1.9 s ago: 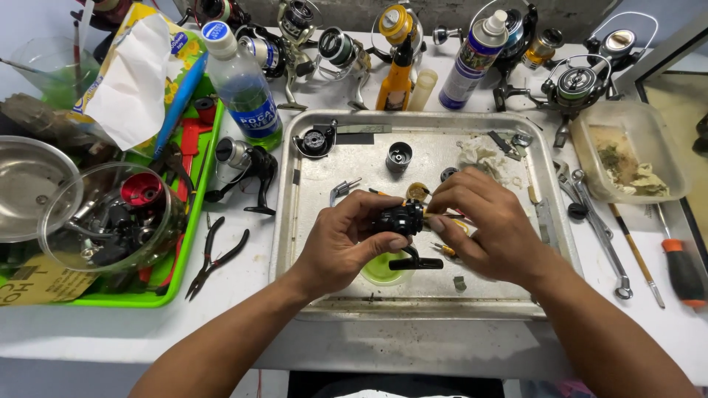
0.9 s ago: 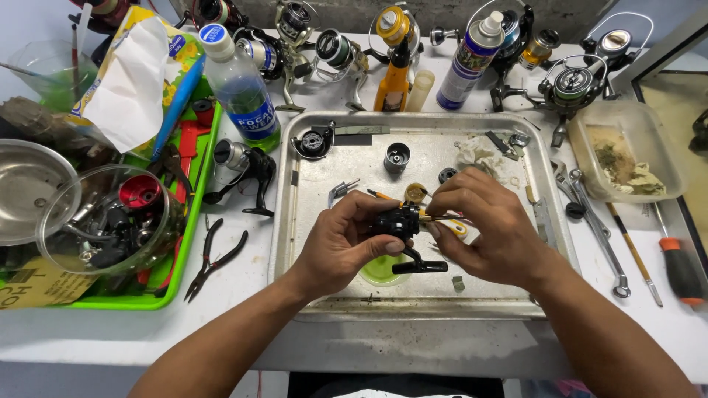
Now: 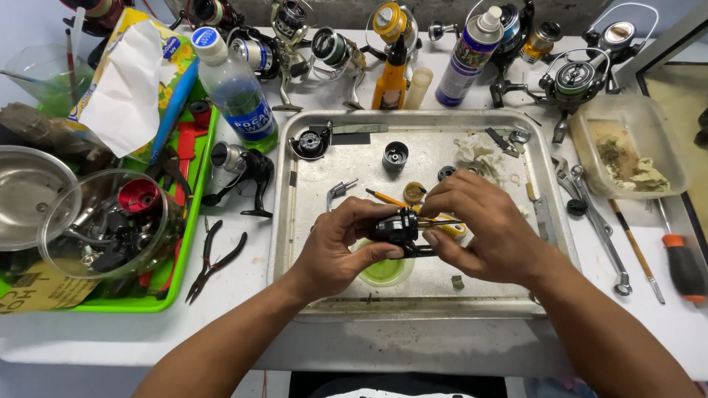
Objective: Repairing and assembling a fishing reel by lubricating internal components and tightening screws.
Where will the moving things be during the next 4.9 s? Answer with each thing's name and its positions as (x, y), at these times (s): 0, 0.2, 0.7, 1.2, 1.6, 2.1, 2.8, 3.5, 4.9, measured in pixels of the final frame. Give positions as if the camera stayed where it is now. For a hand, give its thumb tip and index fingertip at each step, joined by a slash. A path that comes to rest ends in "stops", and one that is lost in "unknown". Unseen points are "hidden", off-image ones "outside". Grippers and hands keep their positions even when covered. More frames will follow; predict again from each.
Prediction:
left hand: (398, 253)/(394, 210) (399, 259)/(397, 214) (400, 260)/(397, 216) (399, 257)/(398, 215) (402, 257)/(401, 218) (402, 256)/(399, 218) (403, 257)/(401, 221) (399, 255)/(400, 218) (390, 252)/(375, 204)
right hand: (425, 227)/(420, 218) (429, 224)/(425, 229) (430, 245)/(423, 229) (429, 233)/(426, 235) (431, 232)/(430, 238) (426, 237)/(422, 234) (432, 236)/(429, 240) (429, 239)/(426, 234) (401, 241)/(396, 221)

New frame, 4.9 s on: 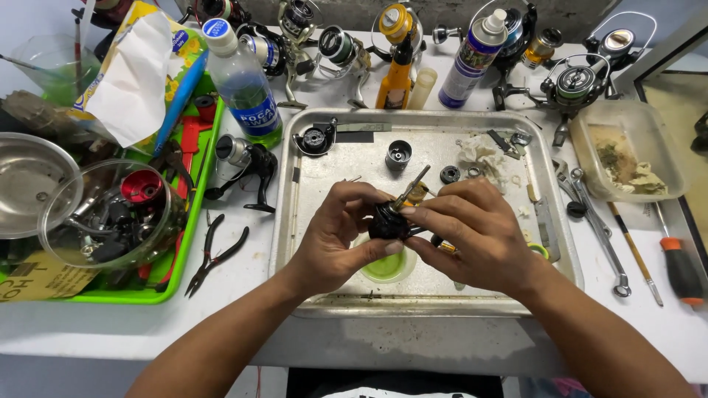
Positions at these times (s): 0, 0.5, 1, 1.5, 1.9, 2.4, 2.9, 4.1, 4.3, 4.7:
black fishing reel body: (388, 223) (390, 230) (366, 187) (369, 193) (362, 190) (375, 203) (378, 207) (385, 218) (387, 222) (384, 212)
crumpled stained tissue: (480, 156) (480, 156) (480, 159) (492, 144) (504, 132) (479, 149) (402, 205) (408, 219) (408, 227) (416, 220)
left hand: (395, 245)/(382, 197) (397, 251)/(383, 211) (378, 204)/(364, 173) (357, 190)/(369, 166) (341, 177)/(357, 164) (353, 196)/(368, 177) (376, 217)/(374, 188) (399, 241)/(374, 210) (401, 244)/(378, 214) (394, 232)/(374, 203)
right hand: (407, 234)/(403, 212) (411, 237)/(403, 218) (481, 147)/(489, 127) (494, 136)/(503, 134) (500, 128)/(504, 130) (490, 142)/(488, 131) (407, 219)/(391, 206) (410, 229)/(409, 227) (412, 227)/(413, 225) (434, 213)/(435, 200)

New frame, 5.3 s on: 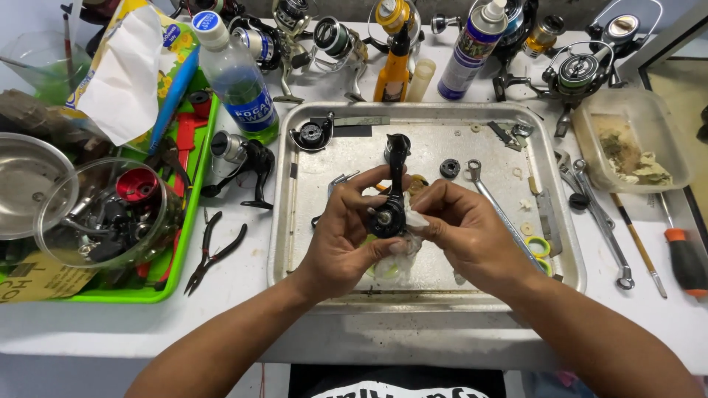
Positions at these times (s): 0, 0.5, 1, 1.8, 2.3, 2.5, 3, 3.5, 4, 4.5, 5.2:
black fishing reel body: (387, 218) (382, 216) (384, 220) (386, 226) (389, 231) (387, 230) (387, 228) (388, 227) (386, 225) (390, 229) (354, 186)
crumpled stained tissue: (405, 234) (422, 211) (422, 208) (432, 226) (423, 229) (426, 229) (429, 216) (424, 208) (460, 170) (490, 164) (479, 162)
left hand: (401, 242)/(379, 209) (387, 239)/(371, 200) (394, 247)/(375, 206) (389, 255)/(375, 216) (392, 261)/(376, 221) (391, 260)/(372, 220) (393, 261)/(376, 215) (400, 255)/(378, 215) (388, 248)/(378, 207) (393, 257)/(387, 217) (357, 209)/(342, 172)
right hand: (412, 218)/(415, 215) (418, 218)/(411, 222) (411, 223)/(406, 235) (430, 240)/(430, 229) (419, 250)/(416, 247) (427, 244)/(425, 243) (427, 232)/(428, 227) (411, 240)/(416, 232) (450, 189)/(469, 187) (478, 168)/(485, 152) (466, 181)/(466, 137)

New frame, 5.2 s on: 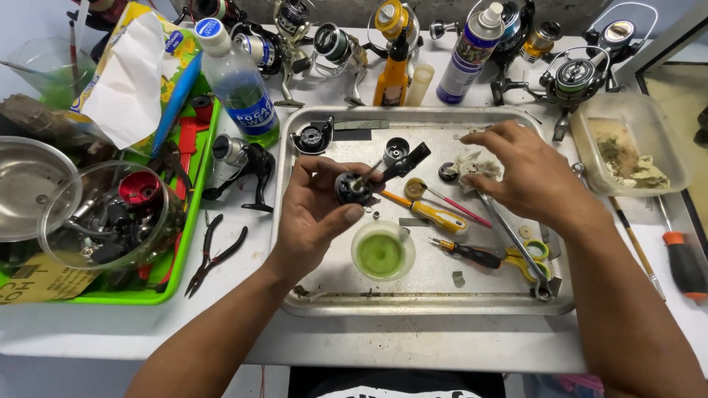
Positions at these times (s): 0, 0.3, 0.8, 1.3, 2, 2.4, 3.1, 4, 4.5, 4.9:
black fishing reel body: (354, 188) (339, 177) (342, 190) (355, 202) (375, 272) (374, 275) (358, 261) (381, 277) stops
crumpled stained tissue: (478, 165) (475, 168) hidden hidden (496, 160) stops
small round black reel clutch: (448, 172) (448, 172) (445, 170) (441, 165) (400, 238) (399, 238) (379, 222) (412, 262) (413, 265) (417, 265)
pink-handled small brush: (456, 208) (456, 208) (456, 208) (456, 208) hidden hidden (451, 197) (459, 224) (451, 238) (448, 235)
left hand: (357, 210)/(342, 174) (336, 189)/(330, 163) (323, 180)/(340, 161) (341, 192)/(366, 175) (394, 237)/(415, 230) (397, 243)/(415, 241) (370, 227)/(409, 232) (418, 282)/(419, 264) (420, 278)/(426, 265) (417, 277)/(427, 263)
right hand: (465, 184)/(465, 140) (483, 170)/(487, 163) (453, 187)/(451, 159) (449, 180)/(445, 155) (415, 247)/(407, 221) (410, 246)/(402, 223) (455, 208)/(462, 201) (444, 241)/(420, 235) (425, 269)/(415, 260) (424, 269)/(418, 259)

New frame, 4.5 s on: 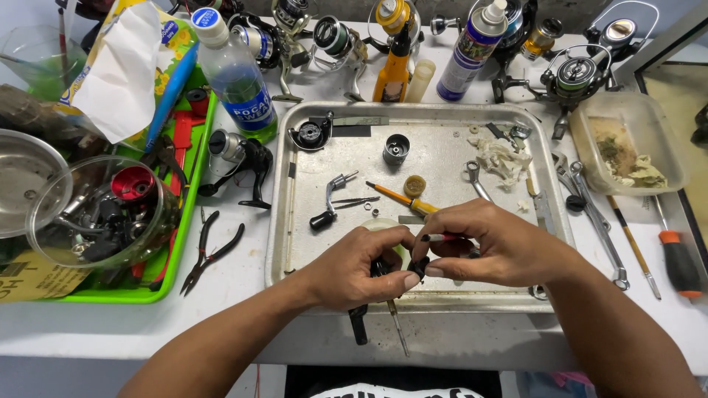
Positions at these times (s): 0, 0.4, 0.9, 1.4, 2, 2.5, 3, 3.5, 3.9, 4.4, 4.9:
black fishing reel body: (378, 276) (381, 274) (370, 268) (360, 255) (355, 244) (358, 245) (357, 245) (359, 247) (362, 249) (363, 255) (363, 261)
small round black reel clutch: (418, 268) (418, 268) (401, 233) (389, 215) (380, 202) (382, 203) (381, 201) (382, 205) (386, 209) (391, 215) (393, 222)
pink-handled small brush: (451, 238) (448, 235) (474, 162) (488, 152) (454, 168) (455, 166) (474, 166) (456, 247) (445, 253) (454, 257) (457, 257)
left hand: (420, 278)/(426, 265) (416, 276)/(426, 263) (391, 236)/(416, 233) (373, 209)/(409, 227) (361, 197)/(395, 210) (363, 199)/(399, 208) (361, 196)/(402, 200) (364, 193)/(404, 228) (371, 199)/(399, 226) (376, 207)/(402, 234) (385, 220)/(395, 235)
right hand: (425, 269)/(415, 260) (424, 268)/(418, 259) (476, 171)/(475, 151) (476, 163)/(459, 160) (435, 176)/(430, 170) (436, 174)/(431, 172) (457, 169)/(449, 162) (440, 240)/(431, 234) (421, 246)/(423, 238) (429, 248)/(428, 236) (431, 252)/(434, 237)

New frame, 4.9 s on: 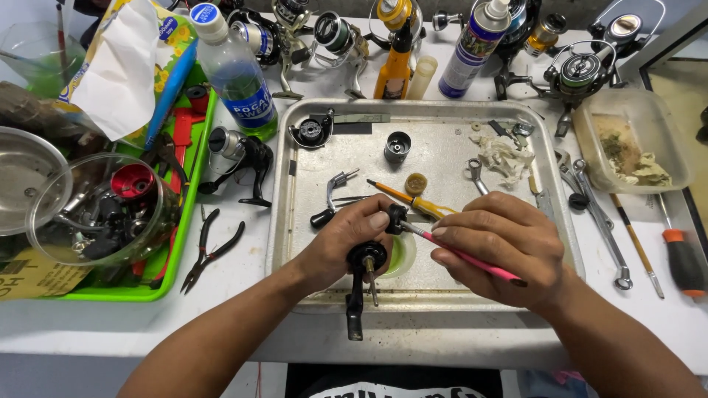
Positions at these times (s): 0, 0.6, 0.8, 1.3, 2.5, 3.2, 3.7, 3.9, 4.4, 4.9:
black fishing reel body: (365, 259) (361, 261) (355, 260) (349, 267) (363, 277) (366, 274) (361, 268) (360, 267) (358, 264) (355, 262)
small round black reel clutch: (395, 219) (395, 221) (389, 222) (386, 240) (401, 246) (403, 239) (399, 231) (399, 229) (396, 222) (394, 222)
pink-handled small brush: (460, 254) (461, 260) (464, 259) (471, 260) (491, 262) (485, 263) (471, 279) (471, 280) (454, 286) (458, 287)
left hand: (387, 218)/(397, 232) (381, 218)/(395, 236) (375, 214)/(412, 240) (373, 227)/(403, 264) (390, 246)/(402, 253) (392, 241)/(408, 251) (385, 225)/(404, 245) (386, 221)/(408, 245) (381, 212)/(402, 244) (374, 208)/(414, 251)
right hand: (434, 250)/(437, 235) (435, 254)/(437, 238) (438, 254)/(436, 240) (445, 258)/(437, 248) (462, 265)/(452, 256) (454, 258)/(447, 246) (441, 268)/(438, 255) (442, 267)/(438, 255) (437, 268)/(430, 262) (440, 269)/(433, 260)

